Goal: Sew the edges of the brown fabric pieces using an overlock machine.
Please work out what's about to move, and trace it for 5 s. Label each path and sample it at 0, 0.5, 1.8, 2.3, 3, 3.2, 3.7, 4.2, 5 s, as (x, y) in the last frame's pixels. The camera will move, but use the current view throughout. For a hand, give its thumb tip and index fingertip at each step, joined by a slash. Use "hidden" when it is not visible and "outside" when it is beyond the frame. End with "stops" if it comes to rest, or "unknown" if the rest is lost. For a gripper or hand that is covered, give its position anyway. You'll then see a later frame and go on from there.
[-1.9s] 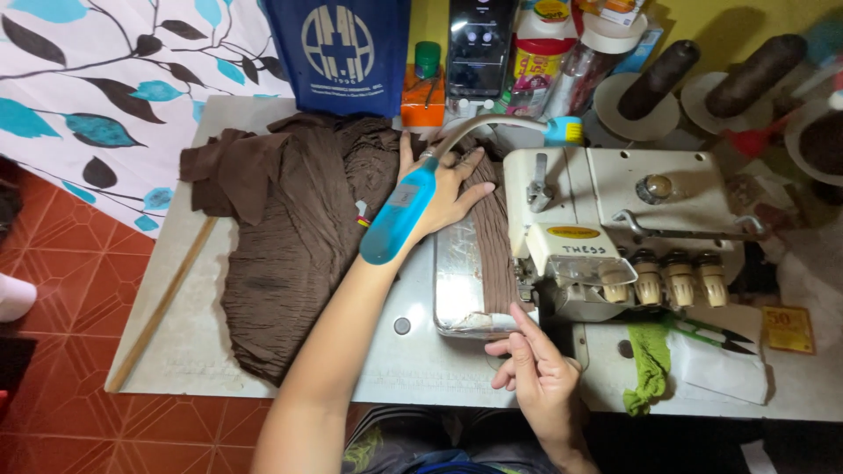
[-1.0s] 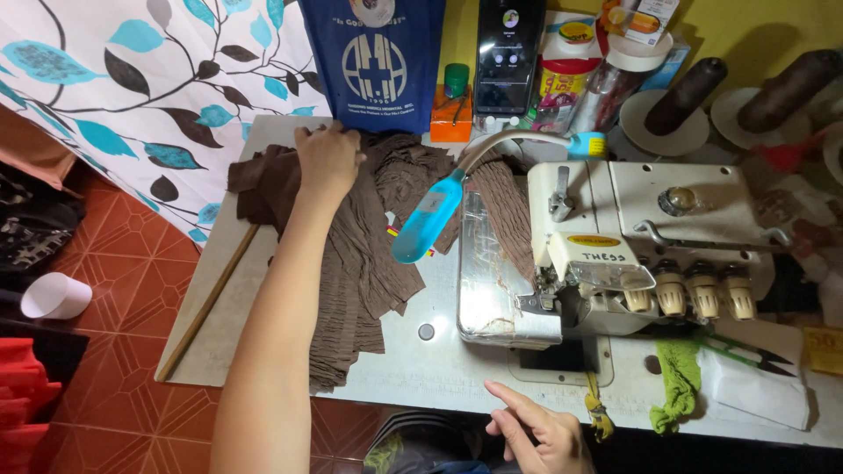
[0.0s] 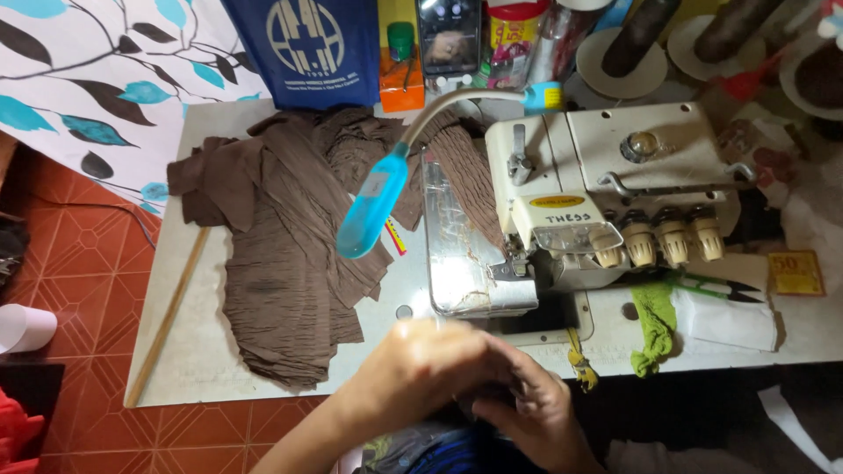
brown crinkled fabric strip: (485, 392) (513, 330) (493, 270) (477, 217) (481, 182) stops
brown crinkled fabric strip: hidden hidden hidden hidden (291, 194) (287, 191) (422, 348) (506, 322) (525, 331)
left hand: (494, 365)/(493, 358) (499, 276)/(478, 283) (489, 216)/(489, 172) (463, 155)/(452, 135) (275, 134)/(253, 131) (262, 127)/(252, 127) (442, 449)/(446, 432) (527, 417)/(516, 362) (521, 354)/(520, 307)
right hand: (476, 401)/(483, 355) (503, 372)/(504, 366) (505, 345)/(510, 308) (507, 322)/(504, 286) (497, 382)/(482, 354) (486, 386)/(473, 359) (429, 301)/(389, 292) (525, 342)/(542, 294) (514, 377)/(548, 326)

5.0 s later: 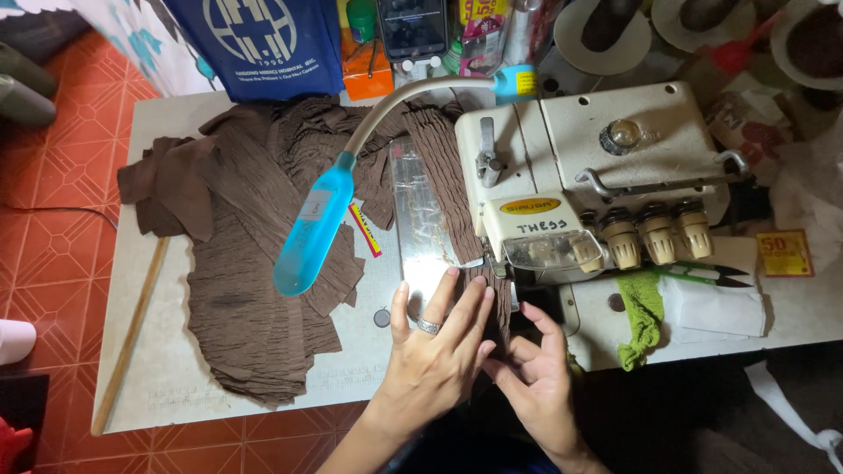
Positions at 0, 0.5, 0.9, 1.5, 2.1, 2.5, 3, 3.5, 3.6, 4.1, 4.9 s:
brown crinkled fabric strip: (495, 316) (485, 311) (475, 283) (444, 221) (435, 167) (435, 167) (435, 167) (435, 167) (435, 167) (435, 167) hidden
brown crinkled fabric strip: hidden hidden hidden hidden (272, 206) (257, 201) (452, 393) (477, 329) (478, 329) (472, 306) (445, 241)
left hand: (490, 341)/(488, 292) (489, 318)/(471, 257) (474, 252)/(443, 202) (443, 157)/(407, 133) (263, 109)/(243, 107) (228, 106)/(218, 112) (471, 355)/(468, 357) (481, 260)/(462, 263) (481, 255)/(465, 257) (489, 307)/(476, 279) (460, 183)/(451, 130)
right hand: (488, 361)/(521, 308) (492, 369)/(498, 336) (489, 360)/(494, 326) (485, 315)/(480, 290) (505, 347)/(491, 320) (489, 357)/(475, 334) (464, 392)/(464, 351) (479, 366)/(469, 353) (481, 365)/(471, 348) (484, 369)/(516, 316) (482, 325)/(482, 285)

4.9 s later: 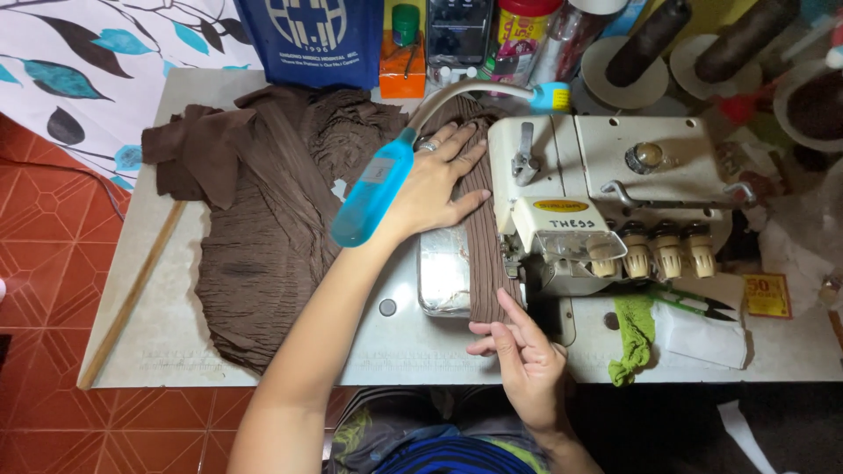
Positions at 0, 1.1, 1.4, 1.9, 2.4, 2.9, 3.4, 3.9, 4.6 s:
brown crinkled fabric strip: (483, 240) (488, 190) (488, 190) (488, 190) (488, 190) (488, 190) (488, 190) (488, 190) hidden
brown crinkled fabric strip: hidden (310, 187) (394, 279) (505, 349) (512, 351) (512, 350) (508, 323) (502, 286) (491, 213)
left hand: (485, 193)/(483, 143) (279, 90)/(267, 94) (450, 345)/(444, 352) outside (513, 381)/(506, 323) (506, 360)/(498, 307) (511, 332)/(500, 254) (495, 237)/(480, 173) (463, 147)/(439, 144)
right hand: (496, 330)/(499, 292) (485, 375)/(474, 348) (485, 346)/(429, 337) (517, 328)/(521, 288) (510, 384)/(502, 358) (510, 383)/(528, 340) (503, 385)/(509, 348) (503, 375)/(513, 337) (516, 335)/(520, 295)

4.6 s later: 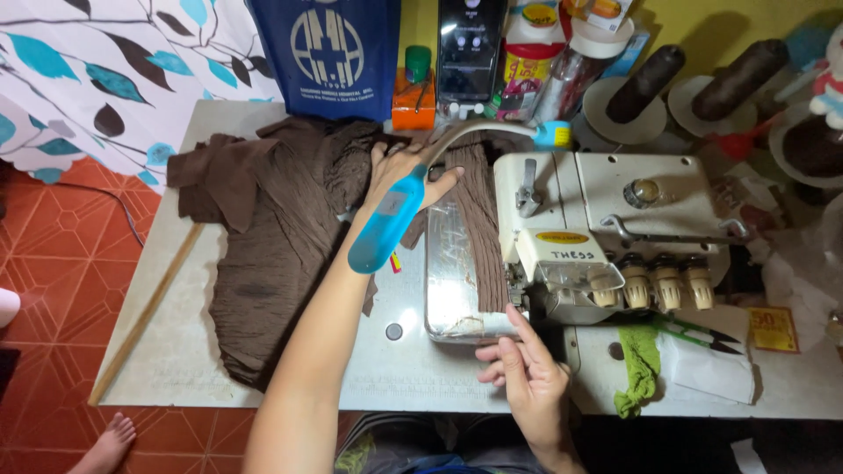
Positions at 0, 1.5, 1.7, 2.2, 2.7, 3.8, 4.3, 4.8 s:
left hand: (458, 168)/(437, 166) (432, 144)/(466, 107) (430, 146)/(476, 105) (436, 161)/(476, 105) (441, 168)/(464, 113) (437, 145)/(475, 104) (426, 118)/(428, 96) (435, 88)/(450, 47)
right hand: (504, 346)/(509, 308) (488, 354)/(509, 310) stops

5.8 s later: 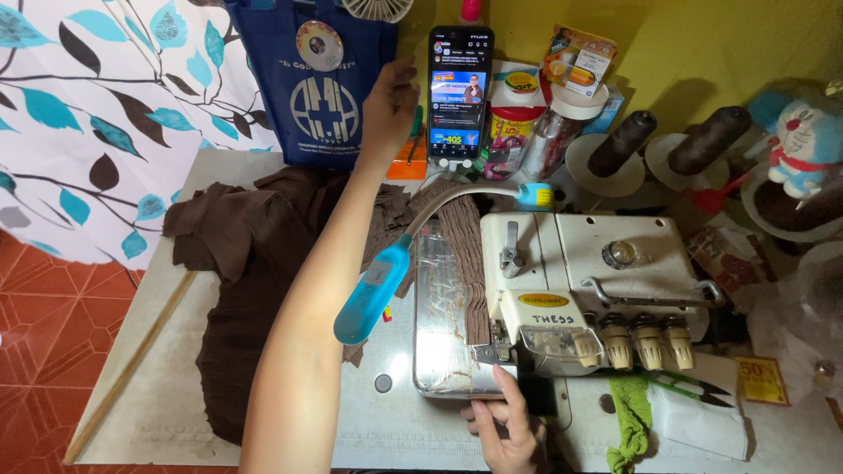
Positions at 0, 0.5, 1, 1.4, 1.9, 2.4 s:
left hand: (413, 88)/(412, 59) (428, 94)/(409, 65) (425, 76)/(419, 57) (462, 102)/(470, 71) (407, 106)/(418, 63) (413, 104)/(423, 70)

